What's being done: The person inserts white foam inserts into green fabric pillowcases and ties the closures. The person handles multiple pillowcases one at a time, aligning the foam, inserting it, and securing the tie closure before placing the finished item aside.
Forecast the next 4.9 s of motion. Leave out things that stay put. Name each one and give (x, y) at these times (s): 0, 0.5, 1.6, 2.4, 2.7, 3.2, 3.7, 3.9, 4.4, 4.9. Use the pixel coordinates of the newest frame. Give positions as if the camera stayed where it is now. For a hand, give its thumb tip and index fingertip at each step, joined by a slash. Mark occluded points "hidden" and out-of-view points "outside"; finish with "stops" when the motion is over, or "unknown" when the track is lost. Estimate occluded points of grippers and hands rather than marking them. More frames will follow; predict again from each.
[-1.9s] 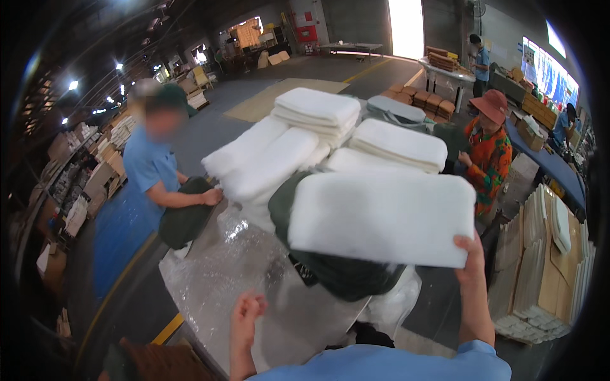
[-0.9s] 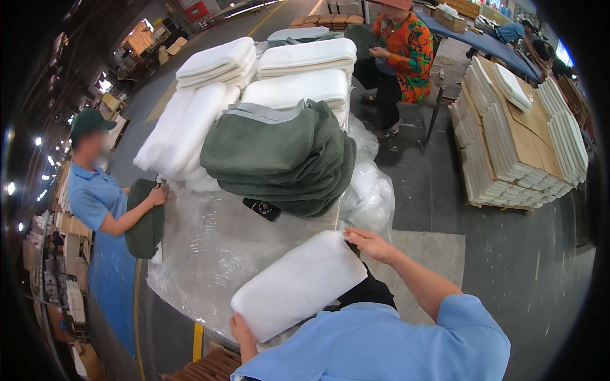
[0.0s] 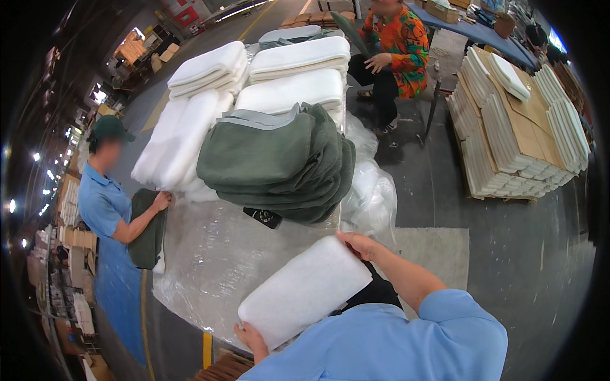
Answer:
left hand: (240, 320)/(237, 321) (331, 261)/(321, 244) (353, 255)/(347, 243) (356, 255)/(353, 243) (359, 254)/(353, 251) (359, 250)/(351, 239) (360, 252)/(354, 238) (360, 252)/(352, 236) (360, 253)/(354, 249) (354, 244)/(351, 232)
right hand: (335, 230)/(336, 243) (335, 230)/(334, 244) (347, 245)/(339, 252) (341, 258)/(334, 263) (345, 262)/(339, 267) (347, 252)/(338, 258) (344, 263)/(337, 270) (348, 248)/(339, 254) (348, 262)/(346, 268) (370, 233)/(370, 245)

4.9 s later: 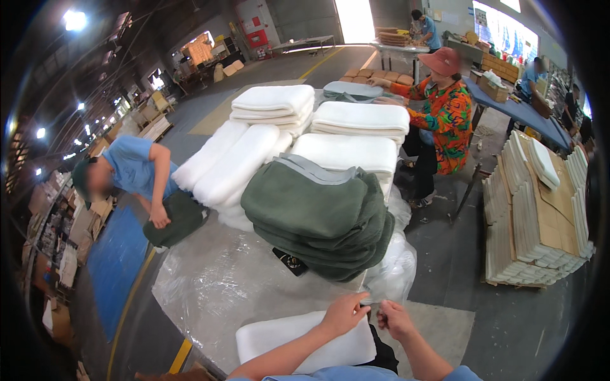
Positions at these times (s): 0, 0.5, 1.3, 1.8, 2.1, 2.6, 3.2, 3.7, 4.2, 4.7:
white foam insert: (306, 343) (306, 343) (305, 339) (316, 336) (314, 340) (300, 343) (303, 341) (300, 346) stops
small clear plastic scrap: (372, 303) (337, 337) outside hidden hidden hidden hidden hidden hidden hidden
left hand: (366, 308)/(365, 297) (332, 336)/(334, 331) outside (203, 344)/(203, 344) (207, 347)/(199, 338) (236, 349)/(242, 346) outside/(273, 376) outside (298, 308)/(300, 294) (310, 300)/(312, 283)
right hand: (382, 301)/(380, 311) (341, 318)/(332, 335) (366, 313)/(367, 306) (364, 316)/(368, 311) (372, 310)/(371, 310) (361, 305)/(357, 311) (360, 326)/(365, 318) (334, 328)/(327, 331) (323, 313)/(323, 310) (314, 309)/(321, 309)

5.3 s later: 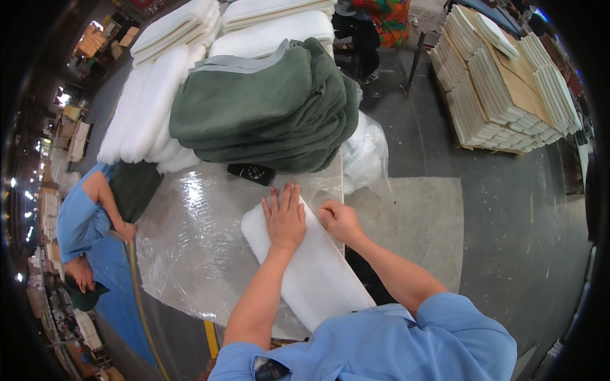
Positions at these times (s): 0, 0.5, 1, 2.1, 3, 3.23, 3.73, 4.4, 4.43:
white foam insert: (305, 259) (305, 260) (306, 262) (307, 263) (311, 266) (314, 266) (317, 270) (306, 276) (306, 276)
small clear plastic scrap: hidden (328, 224) (331, 232) (363, 240) (367, 251) (361, 281) (358, 276) (364, 288) (364, 289)
left hand: (301, 206)/(294, 185) (301, 206)/(294, 185) (297, 206)/(291, 183) (324, 245)/(313, 222) (324, 248)/(312, 224) (338, 263)/(330, 239) (338, 262)/(330, 238) (369, 294)/(357, 275) (367, 294)/(356, 277)
right hand: (320, 211)/(322, 211) (329, 220)/(329, 221) (331, 231)/(333, 231) (359, 235)/(358, 234) (364, 253)/(361, 253) (359, 283)/(354, 280) (357, 275)/(357, 272) (361, 265)/(350, 280) (360, 267)/(348, 283)

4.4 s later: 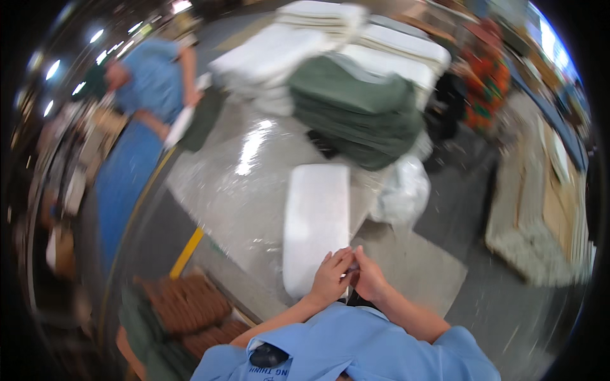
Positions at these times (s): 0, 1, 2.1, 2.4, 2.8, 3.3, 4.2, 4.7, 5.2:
white foam insert: (317, 227) (317, 226) (323, 228) (319, 226) (298, 224) (292, 222) (312, 234) (308, 232) (313, 234)
left hand: (352, 272)/(353, 252) (213, 228)/(214, 227) (276, 296)/(285, 295) (294, 290)/(307, 287) (229, 275)/(243, 263) (223, 246)/(223, 241) (302, 233)/(294, 215) (308, 236)/(300, 217) (261, 241)/(251, 241)
right hand: (360, 247)/(343, 255) (317, 267)/(319, 241) (321, 165)/(326, 159) (322, 162)/(329, 166) (351, 168)/(349, 177) (361, 174)/(352, 185) (315, 236)/(315, 214) (320, 218)/(323, 194) (324, 213)/(329, 193)

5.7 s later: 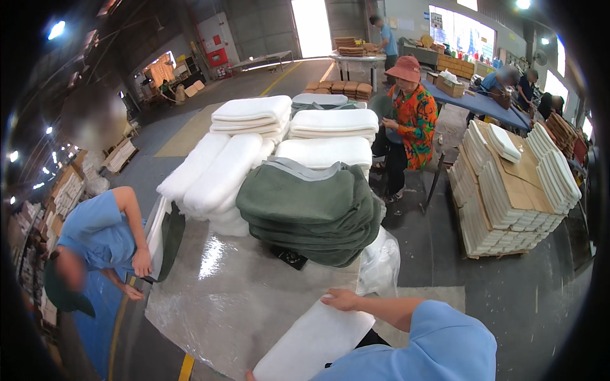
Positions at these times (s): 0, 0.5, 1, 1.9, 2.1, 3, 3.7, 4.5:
white foam insert: (315, 345) (303, 352) (313, 357) (323, 360) (320, 356) (322, 352) (322, 346) (317, 368)
green fabric pillowcase: (297, 192) (297, 192) (297, 192) (297, 192) (297, 192) (296, 190) (257, 321) (290, 315)
left hand: (249, 362)/(253, 363) outside (321, 373)/(302, 358) (319, 371)/(309, 362) (320, 372)/(308, 361) (326, 370)/(311, 359) (320, 367)/(314, 359) outside/(310, 371)
right hand: (320, 298)/(325, 295) (337, 296)/(333, 302) (346, 332)/(336, 319) (320, 328)/(327, 326) (314, 323)/(314, 321) (291, 213)/(294, 210) (240, 279)/(242, 274) (267, 301)/(263, 287)

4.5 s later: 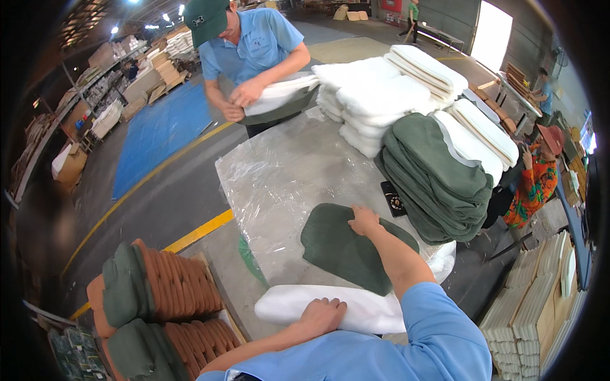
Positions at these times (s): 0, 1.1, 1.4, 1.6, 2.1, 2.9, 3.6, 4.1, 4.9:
white foam insert: (332, 309) (345, 307) (345, 307) (345, 307) (345, 307) (345, 307) (278, 295) (306, 290) (299, 288)
green fabric pillowcase: (353, 248) (359, 240) (353, 245) (361, 236) (362, 238) (361, 243) (352, 294) (369, 291) (336, 287)
left hand: (335, 320)/(339, 306) (302, 232)/(300, 218) (303, 233)/(300, 225) (314, 236)/(310, 232) (313, 238)/(324, 241) (306, 243)/(343, 225) (280, 282)/(297, 273) (291, 294)/(303, 295) (275, 311)/(286, 302)
right hand: (349, 222)/(353, 208) (403, 234)/(403, 229) (399, 233)/(397, 230) (399, 224)/(397, 223) (401, 230)/(399, 231) (410, 245)/(405, 240) (309, 278)/(304, 278) (302, 303)/(304, 305) (258, 297)/(266, 300)

